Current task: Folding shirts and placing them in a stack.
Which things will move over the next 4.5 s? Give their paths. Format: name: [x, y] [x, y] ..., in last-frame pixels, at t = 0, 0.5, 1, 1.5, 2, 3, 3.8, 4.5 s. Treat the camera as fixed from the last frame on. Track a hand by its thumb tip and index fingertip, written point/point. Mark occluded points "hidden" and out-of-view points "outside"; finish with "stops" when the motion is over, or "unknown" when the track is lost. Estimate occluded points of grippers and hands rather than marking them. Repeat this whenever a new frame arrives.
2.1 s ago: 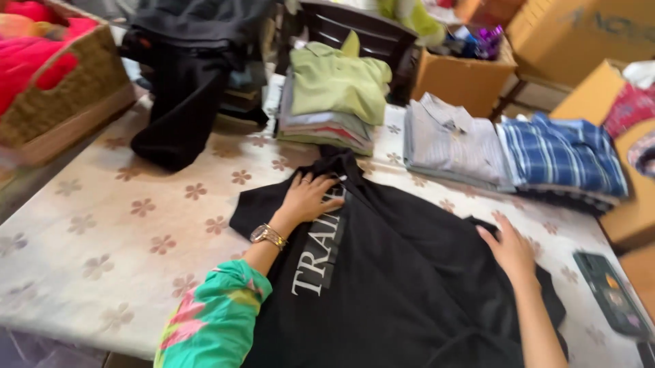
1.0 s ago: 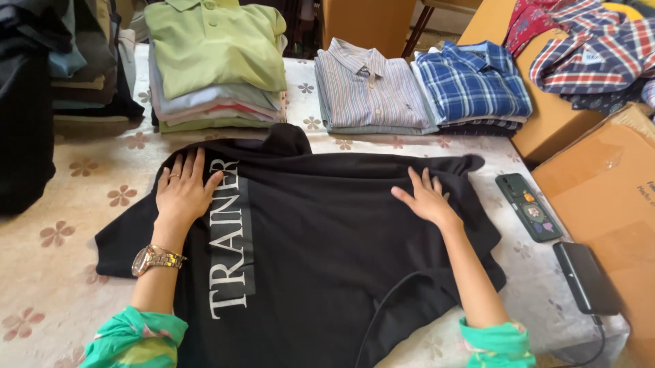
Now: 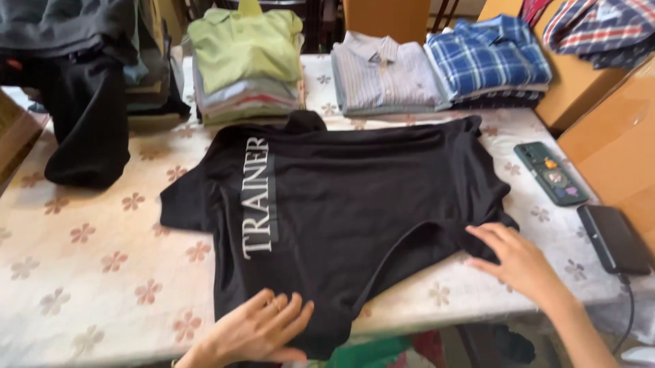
black TRAINER polo shirt: [343, 210] [354, 234] [361, 237] [356, 216] [347, 199] [359, 211] [367, 192] [366, 193]
left hand: [304, 349]/[303, 299] [249, 360]/[261, 341] [256, 296]/[249, 283] [280, 160]/[268, 142] [274, 141]/[264, 128] [243, 348]/[273, 347] [209, 186]/[223, 190] [219, 261]/[216, 208]
right hand: [467, 262]/[469, 230] [563, 279]/[559, 269] [496, 212]/[493, 201] [414, 158]/[429, 134] [408, 142]/[421, 120] [491, 297]/[482, 247] [520, 197]/[523, 203] [530, 226]/[531, 205]

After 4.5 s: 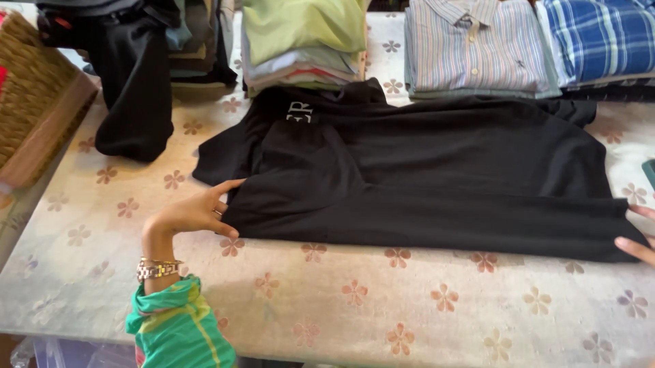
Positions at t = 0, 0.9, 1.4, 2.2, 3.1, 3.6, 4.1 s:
black TRAINER polo shirt: [409, 179] [384, 170] [395, 166] [395, 166] [397, 200] [404, 193] [398, 205]
left hand: [238, 239]/[241, 179] [259, 163]/[246, 153] [319, 181]/[308, 141] [292, 228]/[300, 194] [218, 285]/[231, 245] [273, 151]/[251, 152] [319, 180]/[295, 131]
right hand: [616, 238]/[625, 212] [601, 197]/[620, 186] [561, 183]/[575, 168] [550, 242]/[562, 212] [627, 273]/[620, 259] [583, 226]/[598, 217] [568, 231]/[606, 198]

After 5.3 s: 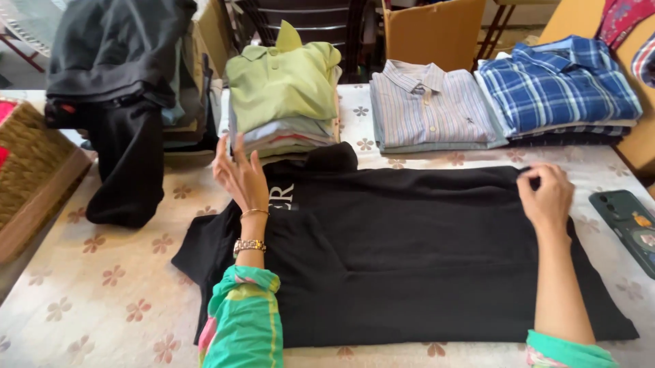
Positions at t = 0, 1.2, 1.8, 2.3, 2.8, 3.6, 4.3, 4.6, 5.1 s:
black TRAINER polo shirt: [399, 256] [402, 275] [397, 278] [391, 276] [393, 272] [413, 292] [396, 272] [407, 278] [397, 270]
left hand: [257, 155]/[241, 136] [288, 192]/[288, 194] [278, 192]/[270, 189] [283, 190]/[271, 188] [287, 195]/[273, 194] [260, 266]/[265, 250] [234, 203]/[236, 197] [303, 211]/[271, 215] [299, 360]/outside
right hand: [522, 177]/[528, 180] [524, 223]/[526, 214] [521, 236]/[527, 227] [520, 235]/[527, 226] [520, 237]/[523, 223] [626, 223]/[625, 216] [558, 218]/[568, 212] [567, 221]/[577, 217] [546, 227]/[552, 229]

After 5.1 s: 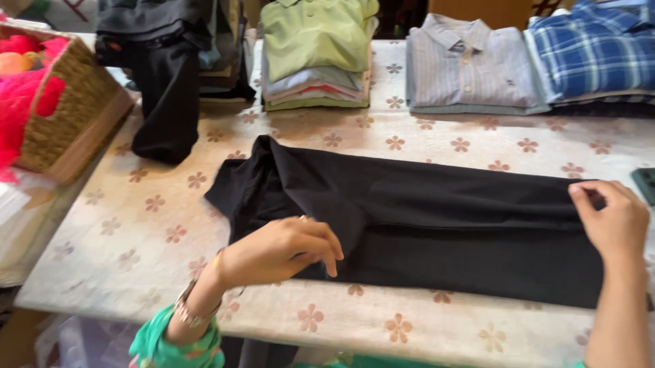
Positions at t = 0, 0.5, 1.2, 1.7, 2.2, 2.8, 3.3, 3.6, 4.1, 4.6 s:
black TRAINER polo shirt: [414, 222] [413, 223] [410, 221] [409, 221] [403, 226] [407, 221] [398, 213] [389, 209] [385, 216] [382, 216]
left hand: [318, 263]/[328, 275] [318, 248]/[307, 235] [340, 217]/[336, 189] [337, 202]/[316, 192] [257, 221]/[229, 196] [244, 148]/[247, 139] [260, 146]/[264, 135] [257, 148]/[261, 140] stops
right hand: [576, 191]/[582, 194] [539, 222]/[552, 202] [533, 229]/[545, 203] [535, 229]/[546, 202] [537, 240]/[545, 205] [553, 210]/[560, 187] [599, 218]/[601, 202] [640, 208]/[621, 198] [589, 195]/[601, 182] [588, 176]/[588, 187]

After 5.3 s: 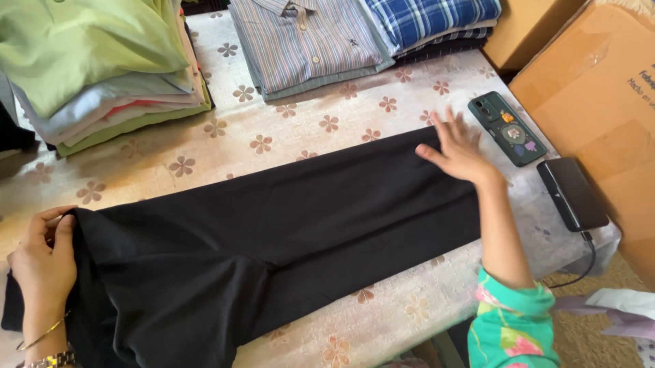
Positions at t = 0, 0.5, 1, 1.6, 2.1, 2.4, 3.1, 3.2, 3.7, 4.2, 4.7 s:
black TRAINER polo shirt: [276, 243] [295, 250] [311, 250] [310, 240] [301, 237] [293, 237] [315, 225] [310, 226] [277, 242] [275, 234] [294, 234]
left hand: [67, 223]/[65, 223] [139, 272]/[103, 293] outside [162, 290]/[142, 265] [129, 251]/[91, 233] [159, 261]/[131, 224] [72, 210]/[70, 199] [70, 212]/[71, 202] [65, 218]/[66, 210] [46, 207]/[42, 204] [41, 202]/[31, 187]
right hand: [421, 145]/[436, 105] [406, 154]/[417, 113] outside/[225, 362] [253, 221]/[249, 201] [270, 226]/[253, 184] [236, 296]/[208, 256] [432, 128]/[437, 121] [436, 125]/[443, 118] [443, 132]/[451, 119] [440, 105]/[449, 94] [435, 91]/[448, 72]

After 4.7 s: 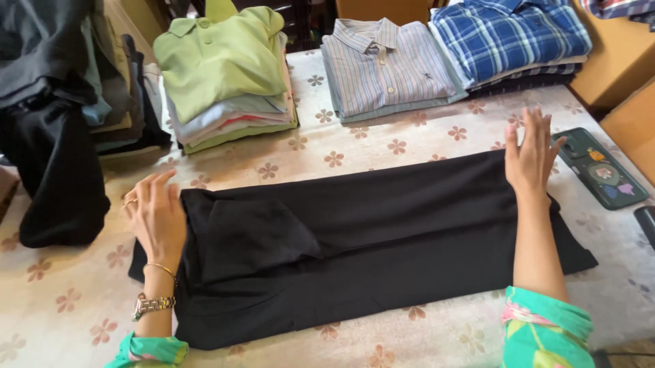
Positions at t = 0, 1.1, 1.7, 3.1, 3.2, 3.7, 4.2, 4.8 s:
black TRAINER polo shirt: [353, 245] [355, 247] [363, 240] [309, 251] [316, 252] [303, 247] [309, 246] [346, 250]
left hand: [175, 186]/[171, 174] [512, 291]/[490, 275] [590, 258]/[592, 254] [358, 217]/[344, 216] [350, 190]/[332, 185] [376, 217]/[360, 200] [442, 308]/[445, 295] [496, 314]/[521, 281]
right hand: [512, 126]/[530, 108] [532, 164]/[533, 147] [524, 180]/[541, 156] [418, 161]/[425, 153] [418, 177]/[421, 159] [417, 177]/[422, 165] [421, 183]/[439, 180] [492, 152]/[494, 137]

